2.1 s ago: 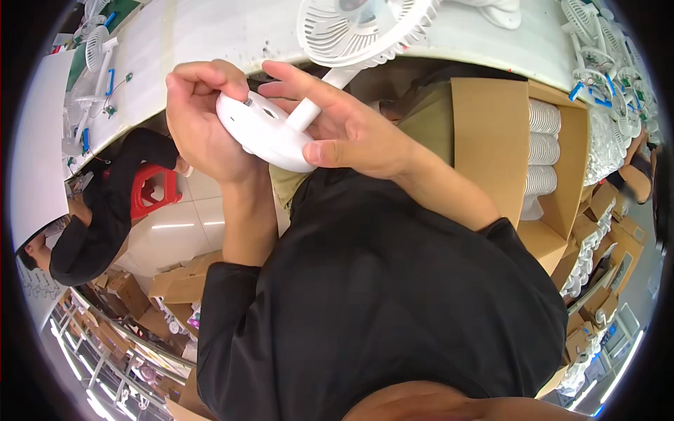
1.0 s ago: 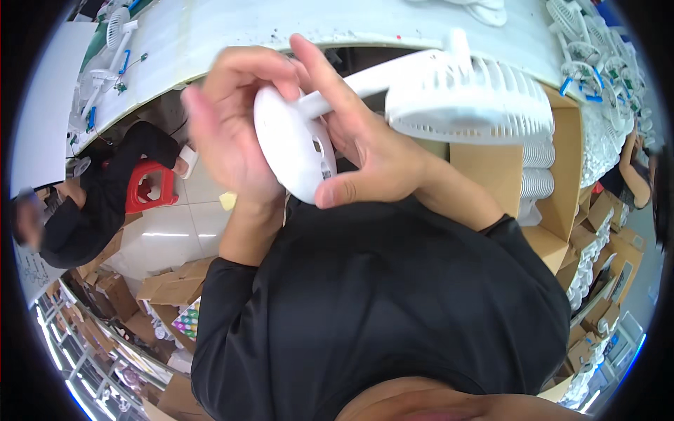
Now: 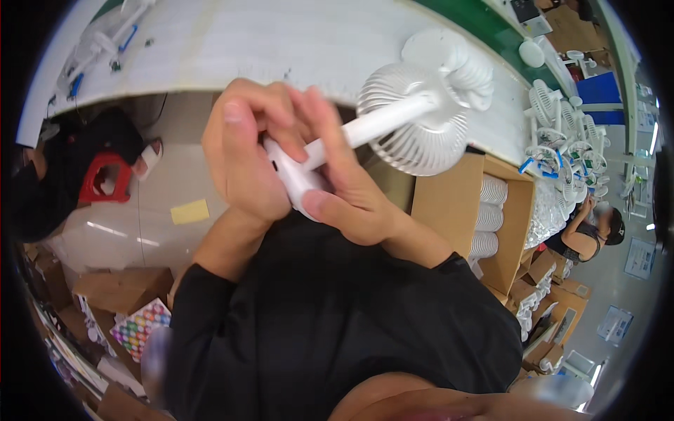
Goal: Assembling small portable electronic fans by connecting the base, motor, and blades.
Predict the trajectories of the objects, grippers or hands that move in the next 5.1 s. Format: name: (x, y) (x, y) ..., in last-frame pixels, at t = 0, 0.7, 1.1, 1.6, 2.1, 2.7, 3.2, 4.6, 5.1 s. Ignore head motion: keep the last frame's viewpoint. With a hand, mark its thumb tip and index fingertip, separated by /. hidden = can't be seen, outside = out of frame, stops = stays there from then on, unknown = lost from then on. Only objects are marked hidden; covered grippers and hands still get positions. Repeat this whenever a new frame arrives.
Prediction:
white desk fan: (363, 132) outside outside outside outside outside outside outside hidden
white desk fan: hidden outside outside outside (364, 52) (339, 53) (342, 58) (335, 40) (307, 35)
left hand: (218, 113)/(282, 120) (284, 11)/(276, 1) (285, 13)/(277, 2) (285, 11)/outside (349, 61)/(341, 9) (312, 24)/(303, 17) (311, 40)/(308, 29) (309, 32)/(290, 40) (271, 29)/(268, 37)
right hand: (302, 205)/(299, 96) outside outside outside (353, 2)/(363, 18) (349, 36)/(345, 27) (353, 7)/outside (356, 43)/(350, 29) (410, 47)/(414, 24)

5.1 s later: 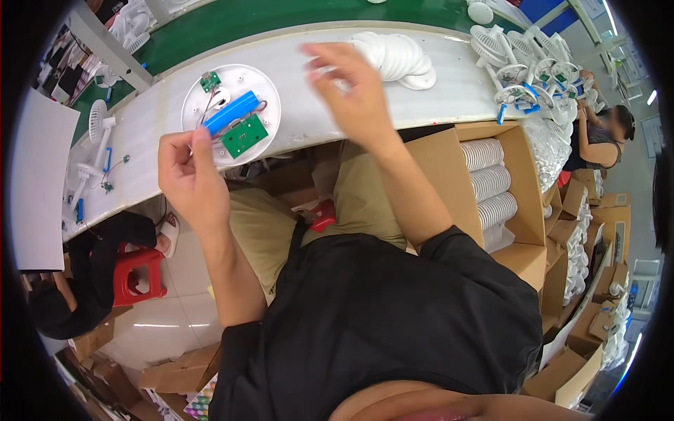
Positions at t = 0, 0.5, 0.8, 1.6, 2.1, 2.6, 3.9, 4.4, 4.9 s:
white desk fan: (232, 114) (233, 122) (244, 131) (231, 164) (249, 162) (260, 173) (296, 205) (313, 199) (319, 198)
round white base cover: (364, 55) (356, 73) (363, 81) (270, 154) (262, 181) (271, 193) (254, 246) (266, 256) (275, 260)
left hand: (199, 129)/(200, 135) (202, 141)/(200, 136) (207, 145)/(192, 123) (234, 180)/(210, 153) (250, 218)/(214, 185) (259, 223)/(238, 192) (182, 213)/(237, 203) (210, 245)/(261, 222) (217, 236)/(267, 226)
right hand: (313, 79)/(306, 57) (351, 92)/(356, 57) (364, 88)/(368, 54) (282, 142)/(287, 98) (278, 188)/(275, 130) (279, 202)/(269, 163) (281, 247)/(251, 173) (286, 262)/(249, 163) (298, 275)/(255, 173)

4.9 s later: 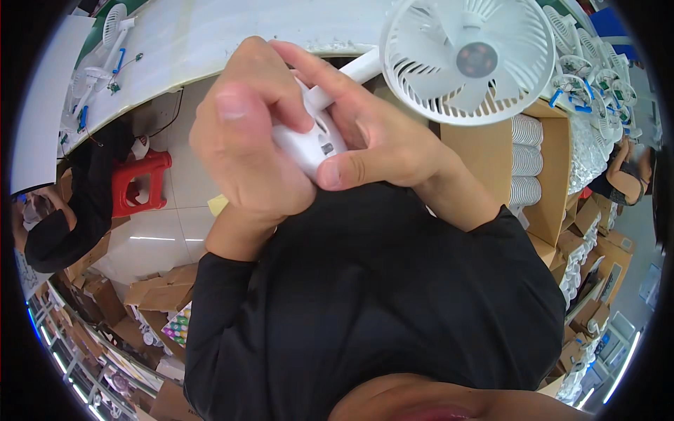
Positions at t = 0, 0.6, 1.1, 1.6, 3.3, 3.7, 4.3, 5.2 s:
white desk fan: (379, 79) (385, 107) outside outside outside stops
round white base cover: (295, 147) (278, 142) (283, 22) hidden outside stops
left hand: (211, 97)/(290, 109) (178, 82)/(282, 37) outside outside unknown
right hand: (318, 187)/(286, 58) (323, 219)/(298, 42) (299, 62)/(274, 7) outside outside outside outside outside

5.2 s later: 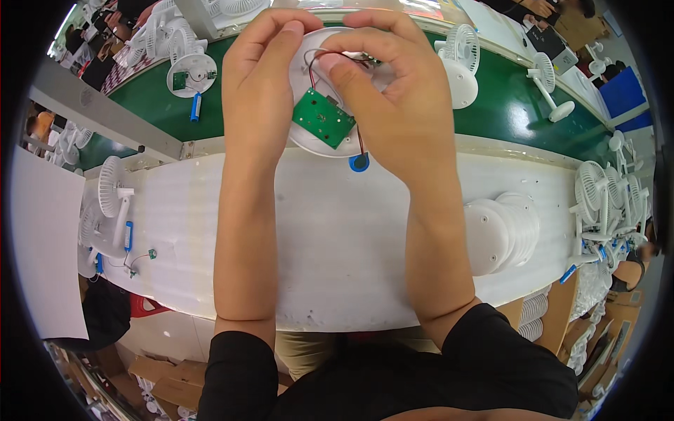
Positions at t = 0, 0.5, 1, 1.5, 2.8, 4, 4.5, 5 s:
white desk fan: (337, 93) (350, 88) (347, 89) (357, 73) (344, 63) (366, 62) (380, 67) (386, 74)
round white base cover: (479, 239) (479, 239) (479, 239) (479, 239) (479, 239) (472, 241) (412, 183) (412, 174)
left hand: (296, 28)/(317, 33) (341, 68)/(336, 66) (323, 61)/(322, 57) (327, 61)/(321, 59) (326, 46)/(303, 61) (341, 45)/(319, 61) (354, 56)/(328, 68) (360, 63)/(334, 72)
right hand: (331, 68)/(329, 53) (354, 54)/(354, 45) (351, 64)/(342, 50) (394, 34)/(396, 16) (362, 50)/(361, 39) (477, 243)/(496, 216) (427, 111)/(438, 96) (412, 97)/(419, 91)

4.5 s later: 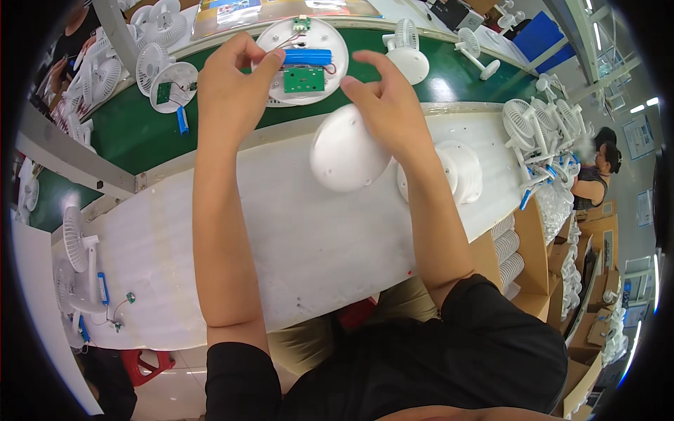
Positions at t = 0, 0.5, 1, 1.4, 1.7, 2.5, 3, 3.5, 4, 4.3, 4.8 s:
white desk fan: (301, 61) (306, 66) (313, 44) (324, 32) (352, 43) outside (438, 24) outside (316, 73) (356, 21) (421, 32)
round white base cover: (350, 148) (347, 141) (349, 102) (356, 45) (349, 52) (429, 22) (439, 77) (240, 101) (247, 143) (237, 137) (254, 128)
left hand: (280, 54)/(260, 69) (285, 59)/(264, 72) (270, 55)/(269, 59) (288, 58)/(280, 30) (299, 62)/(295, 36) (350, 66)/(316, 5) (386, 134)/(366, 45) (102, 83)/(165, 83) (101, 109)/(197, 85) (70, 78)/(152, 61) (94, 58)/(187, 52)
right hand: (347, 85)/(354, 73) (332, 79)/(337, 73) (348, 72)/(352, 61) (376, 32)/(374, 22) (369, 33)/(363, 32) (424, 96)/(457, 9) (427, 142)/(430, 46) (272, 166)/(247, 81) (264, 143)/(215, 78) (271, 151)/(227, 55) (277, 180)/(230, 42)

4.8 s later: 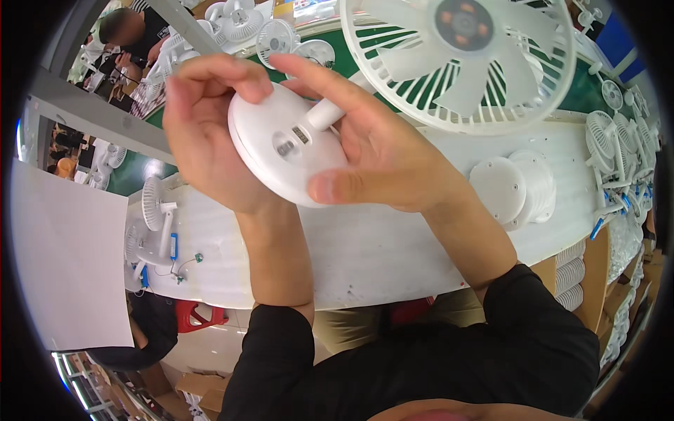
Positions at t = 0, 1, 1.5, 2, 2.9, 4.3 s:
white desk fan: (363, 95) (333, 106) (452, 64) (500, 82) stops
white desk fan: (295, 48) (295, 48) (295, 48) (325, 63) (475, 65) (513, 104)
round white base cover: (269, 168) (262, 180) (420, 65) (480, 82) stops
left hand: (156, 92)/(237, 82) (186, 93)/(255, 84) (310, 78)/(294, 60) (338, 84)/(333, 78) (343, 64)/(344, 62) (362, 86)/(356, 71)
right hand: (308, 195)/(283, 60) (303, 203)/(291, 69) (423, 76)/(435, 54) (366, 100)/(388, 58) (388, 68)/(379, 54) (376, 78)/(372, 70)

